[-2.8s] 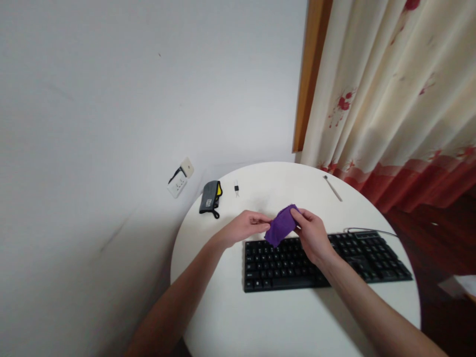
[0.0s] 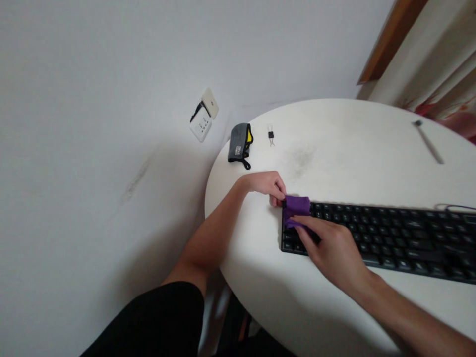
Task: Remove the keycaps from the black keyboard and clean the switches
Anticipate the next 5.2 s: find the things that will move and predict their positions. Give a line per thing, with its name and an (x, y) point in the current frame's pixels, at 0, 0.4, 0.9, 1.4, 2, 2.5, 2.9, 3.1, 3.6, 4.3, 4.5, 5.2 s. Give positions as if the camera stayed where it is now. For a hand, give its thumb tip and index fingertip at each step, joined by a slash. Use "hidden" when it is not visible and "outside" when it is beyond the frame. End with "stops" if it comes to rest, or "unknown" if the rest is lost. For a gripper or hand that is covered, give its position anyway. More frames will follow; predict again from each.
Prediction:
purple cleaning cloth: (297, 210) (311, 199) (288, 226) (320, 188) (305, 209) (312, 200) (304, 205) (303, 205) (300, 206) (295, 208) (279, 234) (275, 245)
right hand: (301, 226)/(292, 221) (311, 212)/(305, 202) (286, 246)/(275, 240) (319, 208)/(308, 199) (314, 213)/(304, 204) (308, 214)/(295, 204) (296, 227)/(284, 220) (297, 226)/(285, 219) (297, 226)/(286, 212) (299, 221)/(289, 219) (285, 245)/(276, 248) (282, 251)/(273, 253)

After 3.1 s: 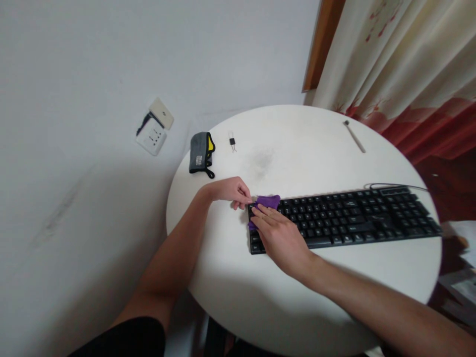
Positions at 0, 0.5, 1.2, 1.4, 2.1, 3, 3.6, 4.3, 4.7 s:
purple cleaning cloth: (265, 206) (262, 208) (258, 210) (245, 240) (242, 251) (270, 206) (257, 223) (269, 200) (274, 195)
right hand: (261, 228)/(250, 224) (261, 228)/(250, 217) (262, 223)/(254, 222) (251, 249)/(244, 254) (249, 256)/(241, 260) (274, 213)/(265, 212) (264, 228)/(255, 226) (275, 204)/(266, 203) (280, 200)/(270, 198)

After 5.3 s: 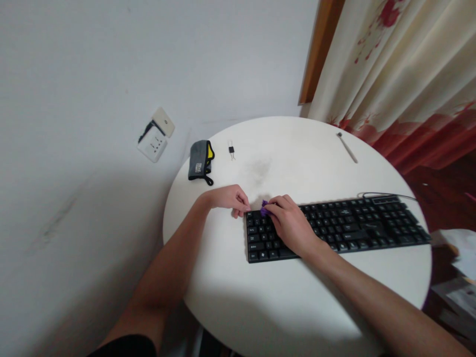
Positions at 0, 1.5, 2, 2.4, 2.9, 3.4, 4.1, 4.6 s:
purple cleaning cloth: (265, 208) (265, 212) (264, 212) (270, 210) (281, 209) (274, 209) (266, 211) (274, 210)
right hand: (271, 212)/(261, 212) (270, 211)/(261, 213) (269, 214)/(261, 213) (275, 213)/(268, 212) (285, 211)/(280, 210) (278, 211)/(271, 211) (269, 212)/(262, 213) (278, 211)/(272, 211)

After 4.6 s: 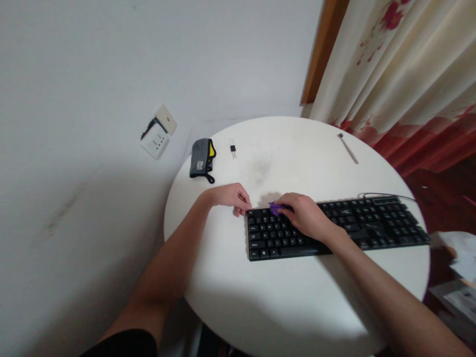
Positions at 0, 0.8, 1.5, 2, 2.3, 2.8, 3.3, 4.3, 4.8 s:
purple cleaning cloth: (275, 208) (281, 207) (283, 202) (250, 230) (276, 205) (288, 204) (292, 207) (301, 203) (299, 203)
right hand: (279, 209)/(272, 210) (284, 209)/(278, 207) (285, 205)/(281, 205) (255, 237)/(247, 238) (280, 206)/(273, 205) (293, 206)/(287, 207) (297, 207)/(289, 211) (308, 203)/(299, 206) (304, 203)/(296, 206)

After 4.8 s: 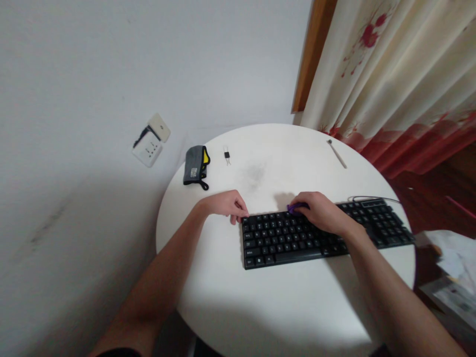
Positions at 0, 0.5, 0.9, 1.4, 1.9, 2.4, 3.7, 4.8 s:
purple cleaning cloth: (292, 208) (281, 212) (305, 204) (260, 240) (289, 228) (306, 234) (311, 247) (335, 243)
right hand: (298, 208)/(290, 211) (286, 212)/(277, 214) (309, 204)/(302, 205) (265, 246)/(257, 249) (305, 231)/(298, 228) (312, 242)/(304, 239) (322, 257)/(309, 255) (346, 255)/(329, 252)

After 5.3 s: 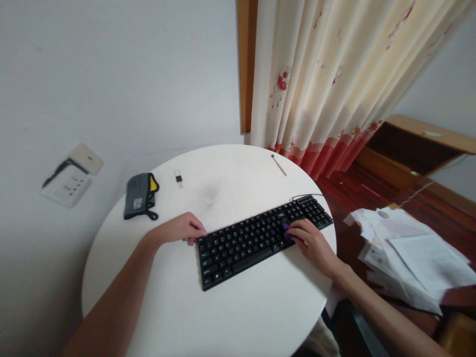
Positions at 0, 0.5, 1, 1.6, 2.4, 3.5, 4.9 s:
purple cleaning cloth: (287, 229) (262, 212) (265, 210) (278, 205) (257, 212) (292, 199) (285, 203)
right hand: (293, 235)/(284, 234) (265, 213)/(259, 216) (268, 210)/(263, 212) (280, 204)/(275, 207) (261, 212)/(256, 215) (296, 199)/(291, 201) (292, 208)/(285, 211)

